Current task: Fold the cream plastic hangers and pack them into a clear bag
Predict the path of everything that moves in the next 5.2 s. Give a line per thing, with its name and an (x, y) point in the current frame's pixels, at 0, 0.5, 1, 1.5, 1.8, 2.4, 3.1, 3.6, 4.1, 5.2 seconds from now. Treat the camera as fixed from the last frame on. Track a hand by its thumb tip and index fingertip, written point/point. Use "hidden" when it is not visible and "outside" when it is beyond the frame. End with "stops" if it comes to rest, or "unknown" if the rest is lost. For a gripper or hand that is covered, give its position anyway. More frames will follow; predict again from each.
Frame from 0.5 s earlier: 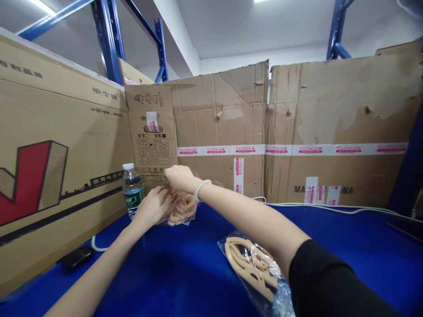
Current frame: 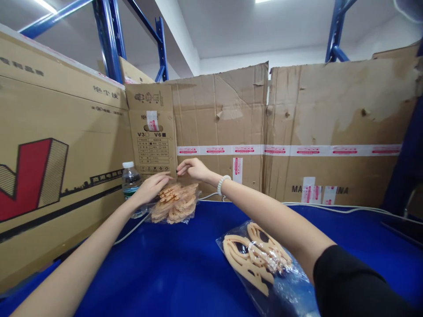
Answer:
clear bag of folded cream hangers: (260, 261) (260, 261) (260, 261) (260, 261) (268, 264) (253, 264) (252, 261) (226, 227) (223, 219) (218, 209)
left hand: (168, 179)/(172, 182) (172, 186)/(169, 188) (175, 186)/(173, 186) (187, 173)/(190, 169) (262, 257)/(284, 252) (242, 221)/(246, 219) (266, 229)/(263, 229) (223, 208)/(219, 205) (231, 212)/(231, 203) (225, 212)/(225, 204)
right hand: (176, 172)/(175, 172) (245, 194)/(238, 193) (286, 213)/(279, 213) (336, 288)/(308, 256) (311, 270)/(309, 277) (263, 240)/(262, 231) (276, 224)/(283, 233) (247, 220)/(248, 219) (232, 202)/(233, 199) (282, 228)/(274, 226)

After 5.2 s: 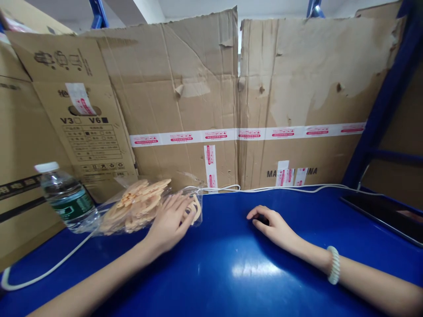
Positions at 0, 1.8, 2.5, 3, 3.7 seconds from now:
left hand: (192, 214)/(194, 203) (201, 263)/(213, 253) (194, 230)/(193, 210) (193, 227)/(189, 205) (192, 228)/(190, 208)
right hand: (254, 221)/(247, 220) (360, 193)/(374, 193) (254, 238)/(245, 226) (255, 236)/(248, 226) (256, 235)/(248, 226)

